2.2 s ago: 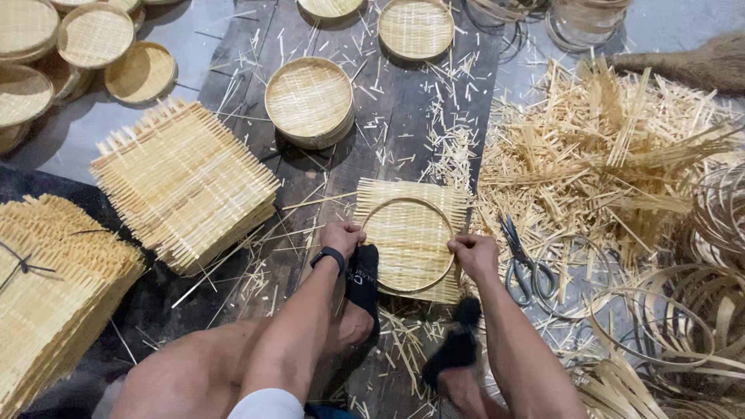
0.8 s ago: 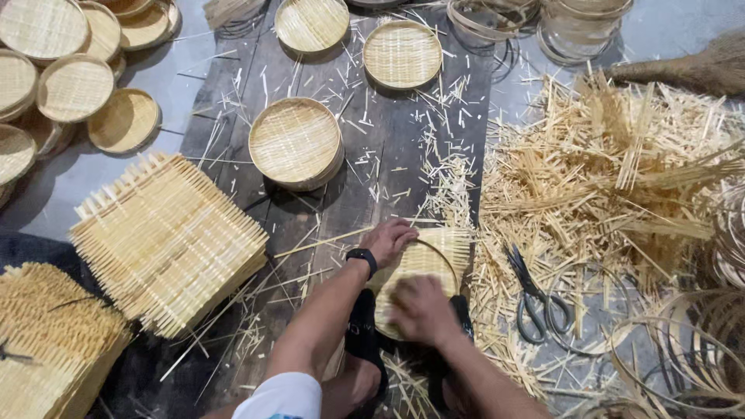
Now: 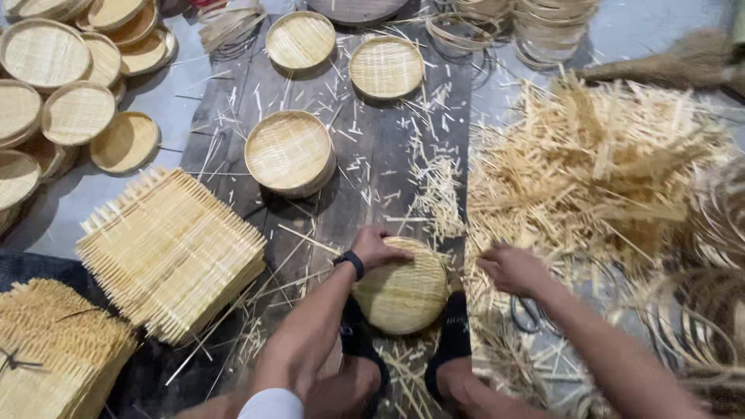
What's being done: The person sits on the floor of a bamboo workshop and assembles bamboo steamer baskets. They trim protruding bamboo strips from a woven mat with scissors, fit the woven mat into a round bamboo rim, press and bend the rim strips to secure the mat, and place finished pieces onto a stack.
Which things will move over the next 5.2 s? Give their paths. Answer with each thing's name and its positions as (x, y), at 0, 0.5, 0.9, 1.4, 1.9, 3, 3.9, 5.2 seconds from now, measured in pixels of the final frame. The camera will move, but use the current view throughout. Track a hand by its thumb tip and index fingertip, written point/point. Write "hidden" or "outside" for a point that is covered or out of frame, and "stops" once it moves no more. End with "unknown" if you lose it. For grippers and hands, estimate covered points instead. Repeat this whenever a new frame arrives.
metal scissors: (526, 305) (518, 282) (519, 287) (531, 282) (530, 283) (483, 301) (471, 285) (459, 279)
woven bamboo mat: (402, 285) (391, 302) (387, 305) (433, 148) (417, 277) (415, 298) (409, 300) (413, 305)
thin bamboo rim hoop: (402, 286) (390, 303) (386, 306) (433, 148) (418, 277) (415, 298) (410, 300) (415, 306)
round wooden mold with handle: hidden (390, 302) (387, 304) (439, 145) (420, 277) (416, 298) (411, 302) (416, 308)
left hand: (412, 253)/(396, 238) (379, 340)/(384, 310) (414, 321)/(387, 271) (470, 168)/(427, 98) (440, 296)/(424, 240) (428, 329)/(418, 271) (442, 319)/(423, 273) (443, 318)/(410, 278)
right hand: (481, 261)/(486, 258) (510, 302)/(524, 287) (517, 314)/(540, 302) (519, 313)/(532, 290) (517, 313)/(549, 301) (476, 314)/(498, 311) (477, 304)/(494, 292) (473, 296)/(486, 281)

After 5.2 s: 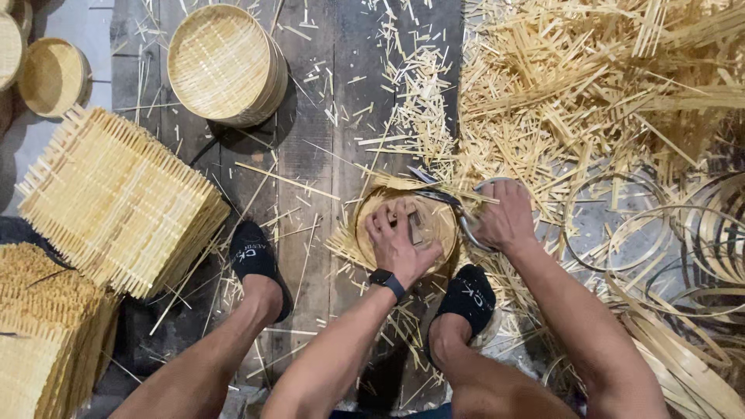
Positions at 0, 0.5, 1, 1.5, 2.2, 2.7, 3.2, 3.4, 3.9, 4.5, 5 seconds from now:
metal scissors: (452, 198) (458, 201) (469, 209) (468, 205) (465, 211) (460, 210) (457, 209) (441, 204) (502, 199) (470, 230) (511, 196)
woven bamboo mat: (402, 230) (400, 231) (398, 230) (398, 231) (397, 236) (397, 238) (395, 242) stops
thin bamboo rim hoop: (404, 230) (401, 231) (398, 230) (398, 231) (397, 236) (397, 238) (395, 242) stops
round wooden mold with handle: (405, 233) (402, 234) (399, 232) (399, 232) (398, 237) (398, 240) (396, 242) stops
left hand: (436, 242)/(397, 200) (426, 261)/(412, 205) (420, 239)/(388, 197) (430, 242)/(411, 199) (416, 268)/(434, 231) (420, 268)/(430, 254) (429, 257)/(404, 223) (420, 258)/(409, 210) (417, 256)/(420, 225) (422, 253)/(402, 218) (407, 232)/(394, 201)
right hand: (475, 213)/(491, 194) (473, 214)/(498, 213) (479, 220)/(494, 207) (473, 217)/(488, 200) (477, 221)/(499, 211) (478, 218)/(489, 214) (477, 212)/(482, 208) (468, 217)/(476, 205) (514, 201)/(522, 202) (475, 251)/(504, 238) (504, 220)/(533, 217)

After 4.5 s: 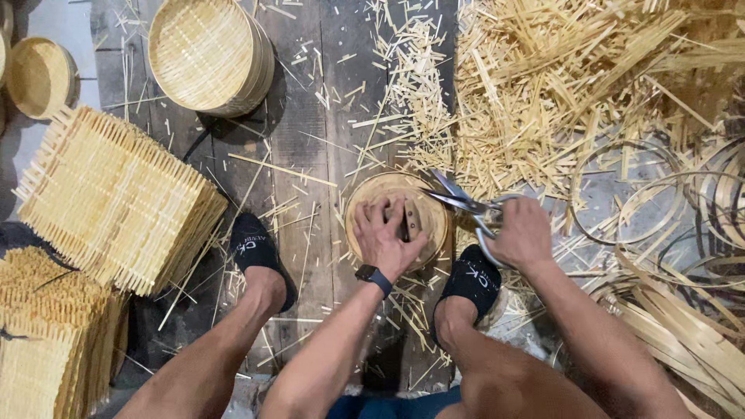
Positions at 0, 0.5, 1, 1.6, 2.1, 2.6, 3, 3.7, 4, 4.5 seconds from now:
metal scissors: (473, 207) (515, 169) stops
woven bamboo mat: (397, 222) (398, 226) (407, 232) (405, 229) (408, 217) (406, 214) (394, 215) (388, 191) (365, 184) (365, 162)
thin bamboo rim hoop: (397, 222) (398, 226) (407, 232) (405, 229) (408, 217) (406, 214) (394, 215) (388, 191) (365, 184) (365, 162)
round wooden mold with handle: (398, 222) (399, 228) (406, 237) (409, 226) (410, 208) (409, 207) (404, 207) (458, 198) (451, 236) (455, 239)
left hand: (424, 233)/(402, 198) (408, 212)/(393, 182) (419, 187)/(411, 187) (374, 197)/(368, 194) (367, 210)/(377, 211) (388, 239)/(394, 232) (373, 222)/(374, 219) (352, 170)/(359, 177) (358, 171)/(340, 156) (379, 212)/(387, 192)
right hand: (479, 229)/(510, 213) (509, 195)/(540, 190) (443, 222)/(450, 224) (451, 221)/(454, 226) (455, 218)/(451, 228) (448, 232)/(444, 240) (444, 216)/(459, 212) (487, 199)/(469, 199) (488, 232)/(466, 231) (486, 233)/(464, 228)

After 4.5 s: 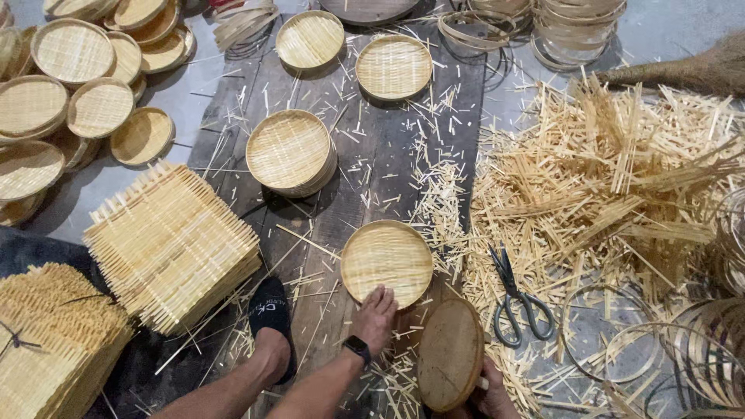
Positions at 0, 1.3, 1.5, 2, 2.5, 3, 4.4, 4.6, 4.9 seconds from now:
woven bamboo mat: (387, 264) (287, 151) stops
thin bamboo rim hoop: (387, 264) (287, 151) stops
round wooden mold with handle: (451, 355) (453, 333) (428, 311) (408, 288) (408, 288) hidden hidden hidden hidden
woven bamboo mat: (171, 247) (171, 247) (171, 247) (171, 244) (156, 236) (410, 294) (395, 301) (397, 303) (415, 297)
thin bamboo rim hoop: (668, 372) (668, 372) (668, 372) (668, 372) (668, 372) (668, 372) (668, 372) (690, 401) (645, 332)
left hand: (385, 312)/(395, 296) (338, 208)/(329, 190) (392, 274)/(394, 277) (249, 253)/(226, 220) (185, 221)/(187, 222) (412, 351)/(416, 336) (351, 304)/(339, 291) (357, 304)/(338, 287) (364, 286)/(345, 265)
right hand: (481, 354)/(460, 346) (480, 310)/(453, 307) (473, 302)/(446, 298) (455, 328)/(449, 329) (453, 323)/(447, 329) (457, 295)/(456, 297) (551, 355)/(572, 352) (558, 368)/(566, 361) (593, 331)/(596, 331)

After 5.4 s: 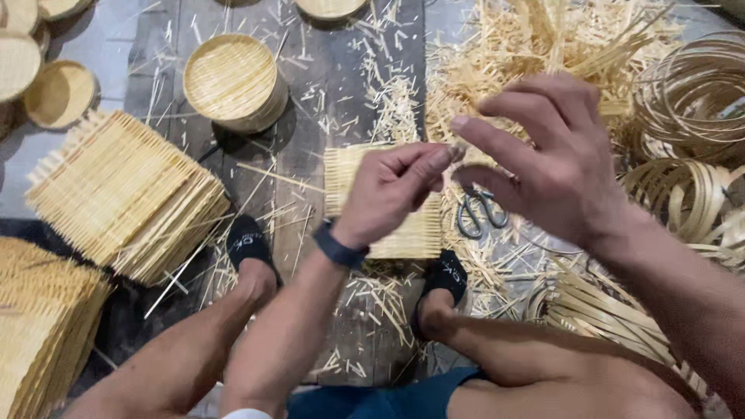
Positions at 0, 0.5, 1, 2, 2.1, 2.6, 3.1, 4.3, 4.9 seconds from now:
thin bamboo rim hoop: (456, 157) (369, 245) (351, 145) (363, 183) (364, 188) (369, 189) (392, 212) (384, 175) (370, 150)
left hand: (438, 156)/(455, 148) (356, 117)/(358, 183) (292, 128)/(325, 140) (337, 194)/(332, 195) (341, 204)/(330, 202) (337, 212)/(330, 213) (332, 212)/(324, 209) (376, 182)/(375, 172) (385, 181)/(383, 173)
right hand: (463, 174)/(475, 140) (370, 172)/(380, 165) (442, 120)/(433, 124) (430, 188)/(435, 185) (428, 193)/(434, 189) (424, 200)/(434, 203) (417, 203)/(421, 201) (371, 261)/(380, 214) (360, 273)/(366, 232)

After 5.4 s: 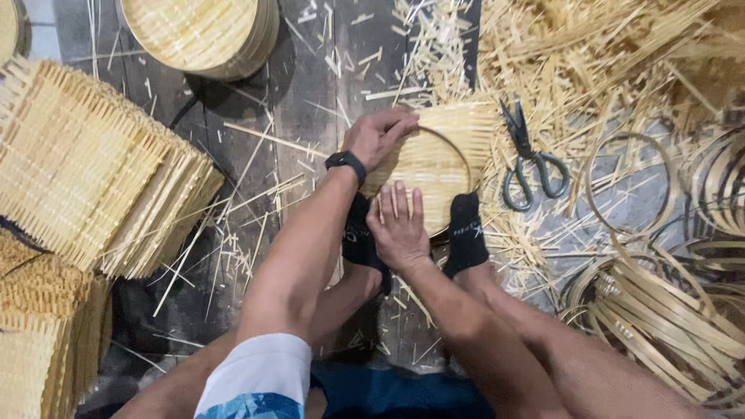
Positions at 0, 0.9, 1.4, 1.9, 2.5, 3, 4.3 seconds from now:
metal scissors: (527, 159) (527, 159) (527, 159) (521, 144) (523, 167) (525, 192) (485, 161)
round wooden mold with handle: hidden hidden hidden (392, 162) (400, 160) (407, 172) (409, 180)
woven bamboo mat: (425, 171) (413, 179) (408, 174) (402, 174) (405, 161) (410, 171) (411, 181)
thin bamboo rim hoop: (419, 180) (412, 181) (405, 167) (394, 167) (398, 161) (405, 172) (406, 179)
left hand: (412, 124)/(413, 118) (414, 110)/(403, 117) (423, 123)/(401, 96) (402, 211)/(403, 179) (405, 177)/(419, 140) (432, 189)/(417, 145) (422, 207)/(437, 168)
right hand: (377, 227)/(374, 199) (442, 120)/(439, 129) (454, 101)/(462, 112) (533, 161)/(544, 159) (507, 197)/(520, 197) (491, 197)/(486, 206) (494, 175)/(508, 163)

